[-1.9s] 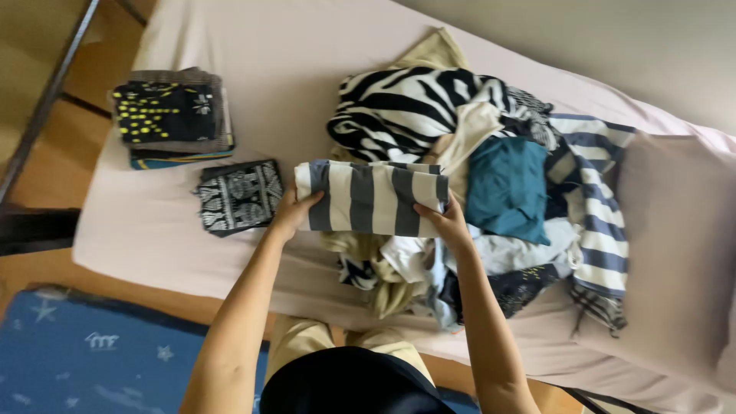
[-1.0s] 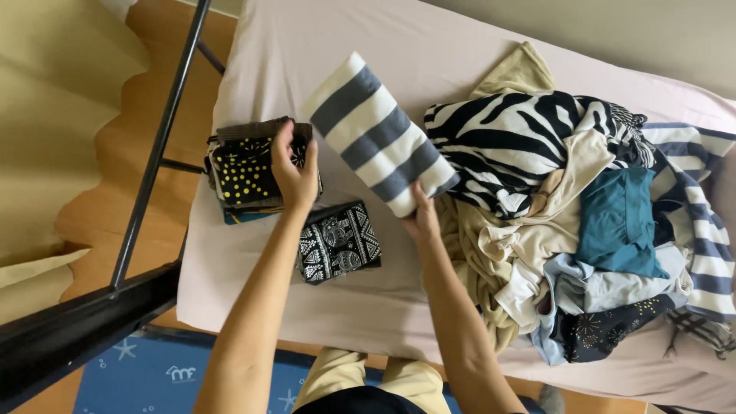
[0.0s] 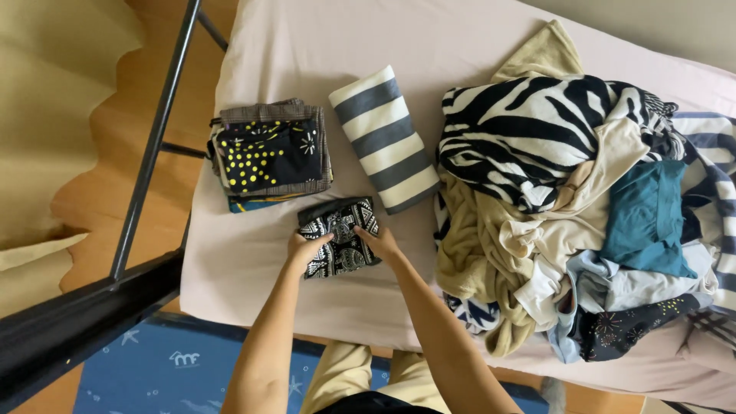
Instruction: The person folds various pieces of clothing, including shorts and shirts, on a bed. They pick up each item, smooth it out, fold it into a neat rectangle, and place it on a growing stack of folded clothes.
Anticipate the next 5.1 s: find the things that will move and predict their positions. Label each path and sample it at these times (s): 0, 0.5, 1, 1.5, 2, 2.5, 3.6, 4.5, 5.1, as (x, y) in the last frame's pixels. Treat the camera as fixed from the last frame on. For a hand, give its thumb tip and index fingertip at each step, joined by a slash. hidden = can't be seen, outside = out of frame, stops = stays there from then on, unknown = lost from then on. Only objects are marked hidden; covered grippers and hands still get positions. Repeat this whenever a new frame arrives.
black and white elephant-print garment: (339, 237) (322, 251) (341, 250) stops
teal shorts: (647, 217) (647, 217) (647, 217) (647, 217) (634, 203) (620, 205) (567, 206) (629, 229) (713, 164)
left hand: (331, 236)/(306, 227) (299, 253)/(270, 232) (463, 234)/(465, 213) (515, 242)/(507, 218) (527, 236)/(523, 219) (512, 211)/(504, 208) (469, 208)/(466, 205) (535, 213)/(530, 173) (699, 109)/(681, 109)
right hand: (356, 229)/(365, 224) (372, 242)/(366, 230) (531, 243)/(542, 226) (602, 225)/(631, 217) (561, 204)/(566, 190) (551, 240)/(560, 223) (598, 235)/(612, 214) (538, 225)/(567, 196) outside

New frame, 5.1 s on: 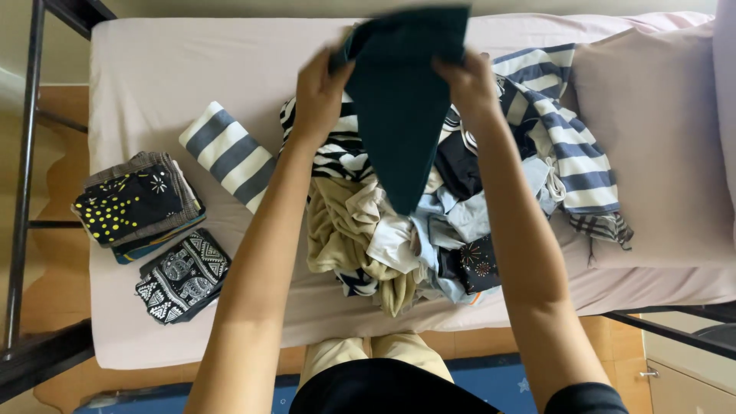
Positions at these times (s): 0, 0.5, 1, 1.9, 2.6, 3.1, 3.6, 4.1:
teal shorts: (400, 98) (379, 137) (377, 171) (369, 184) (372, 171) (376, 184) (372, 190) (269, 251)
left hand: (352, 62)/(351, 67) (349, 196)/(355, 187) (344, 162)/(348, 168) (320, 215)/(317, 186) (349, 201)/(346, 189) (345, 159)/(339, 172) (358, 186)/(344, 185) (258, 252)/(273, 242)
right hand: (435, 64)/(431, 59) (427, 198)/(416, 198) (417, 162)/(417, 173) (416, 213)/(404, 191) (404, 205)/(400, 191) (408, 181)/(410, 191) (389, 177)/(403, 182) (282, 223)/(283, 230)

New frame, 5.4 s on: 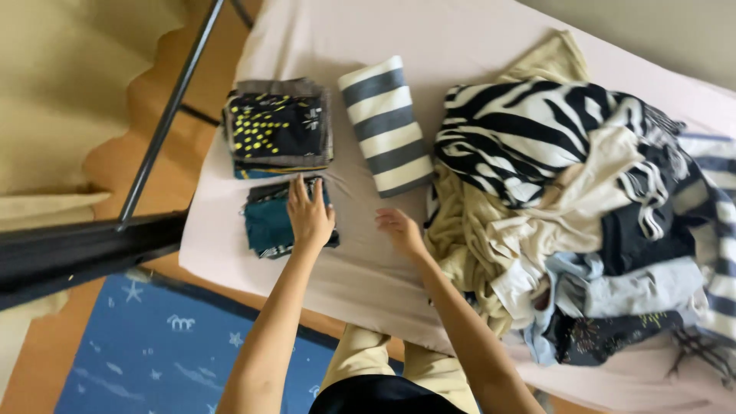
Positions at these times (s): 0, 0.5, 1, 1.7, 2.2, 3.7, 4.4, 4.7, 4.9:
teal shorts: (276, 220) (324, 222) stops
black shorts with white side stripes: (650, 193) (650, 193) (635, 164) (554, 204) (598, 201) (659, 198) (711, 167) (542, 220) (554, 219)
left hand: (330, 206)/(318, 179) (468, 200)/(473, 175) (519, 218)/(523, 196) (497, 188)/(490, 164) (559, 227)/(565, 182) (545, 148)/(520, 126) (532, 154)/(561, 158) (446, 227)/(455, 220) (460, 194)/(461, 188)
right hand: (384, 224)/(379, 212) (585, 232)/(595, 226) (614, 193)/(617, 190) (550, 228)/(554, 216) (586, 216)/(595, 189) (678, 206)/(679, 201) (681, 214)/(687, 197) (554, 265)/(553, 260) (576, 246)/(570, 247)

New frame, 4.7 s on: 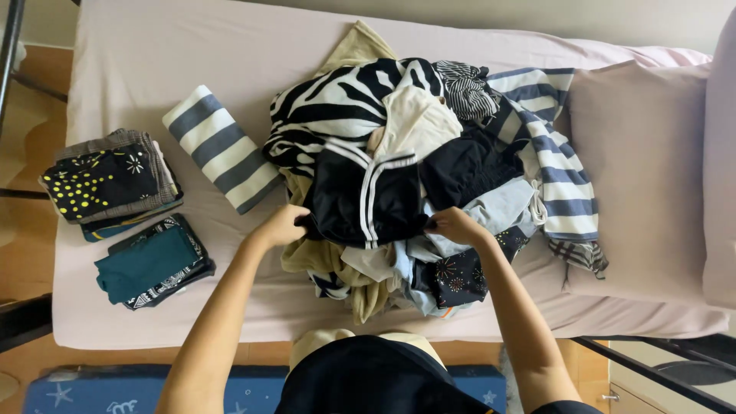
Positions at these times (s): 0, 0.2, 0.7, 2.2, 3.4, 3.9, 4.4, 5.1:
black shorts with white side stripes: (366, 195) (369, 191) (375, 186) (85, 291) (163, 272) stops
black shorts with striped hem: (469, 168) (469, 168) (469, 168) (469, 168) (454, 168) (418, 186) (414, 197) (379, 166)
left hand: (302, 228)/(311, 218) (300, 193)/(306, 187) (319, 183)/(310, 185) (165, 286)/(147, 276) (409, 221)/(396, 186) (357, 189)/(358, 195) (372, 202)/(376, 207) (275, 145)/(275, 143)
right hand: (427, 233)/(429, 228) (436, 209)/(433, 211) (416, 188)/(435, 186) (265, 244)/(266, 239) (412, 179)/(408, 180) (403, 211)/(409, 183) (385, 194)/(379, 195) (493, 170)/(499, 153)

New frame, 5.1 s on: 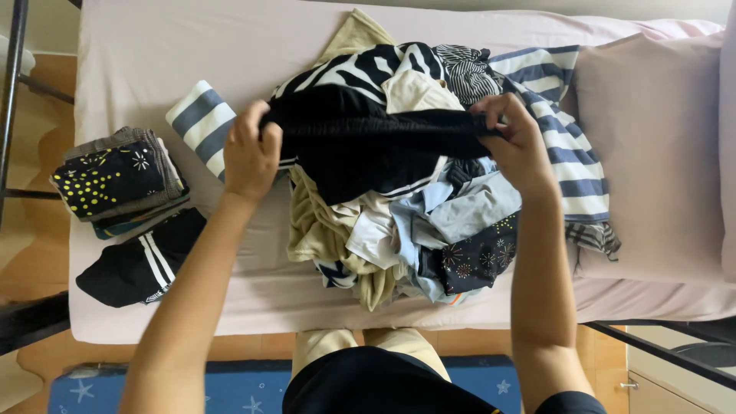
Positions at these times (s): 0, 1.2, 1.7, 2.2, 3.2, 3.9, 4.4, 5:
black shorts with striped hem: (368, 140) (384, 114) (385, 133) (377, 140) (388, 195) (377, 176) (380, 179) (373, 179)
left hand: (262, 124)/(260, 119) (315, 179)/(307, 188) (349, 215)/(361, 208) (379, 178)/(394, 173) (349, 115)/(336, 131) (344, 231)/(341, 222) (342, 180)/(329, 200) (326, 172)/(311, 189)
right hand: (487, 140)/(492, 121) (480, 187)/(483, 190) (457, 178)/(474, 184) (406, 181)/(397, 166) (454, 138)/(472, 56) (434, 230)/(430, 205) (410, 186)/(417, 178) (422, 181)/(423, 189)

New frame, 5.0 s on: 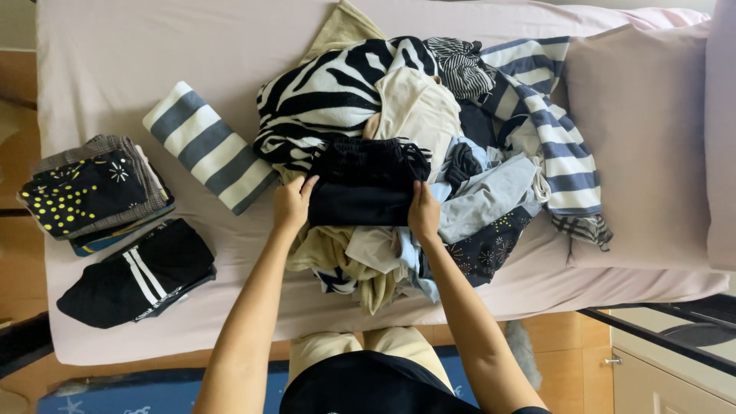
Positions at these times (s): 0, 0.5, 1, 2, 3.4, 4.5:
black shorts with striped hem: (366, 183) (368, 183) (367, 182) (367, 182) (390, 196) (200, 278)
left hand: (317, 177)/(302, 195) (313, 206)/(307, 214) (306, 191)/(309, 198) (335, 188)/(317, 196) (387, 188)/(376, 173) (180, 288)/(174, 272)
right hand: (416, 183)/(417, 190) (423, 186)/(423, 194) (425, 192)/(425, 194) (411, 179)/(438, 177) (401, 189)/(388, 191) (258, 223)/(265, 213)

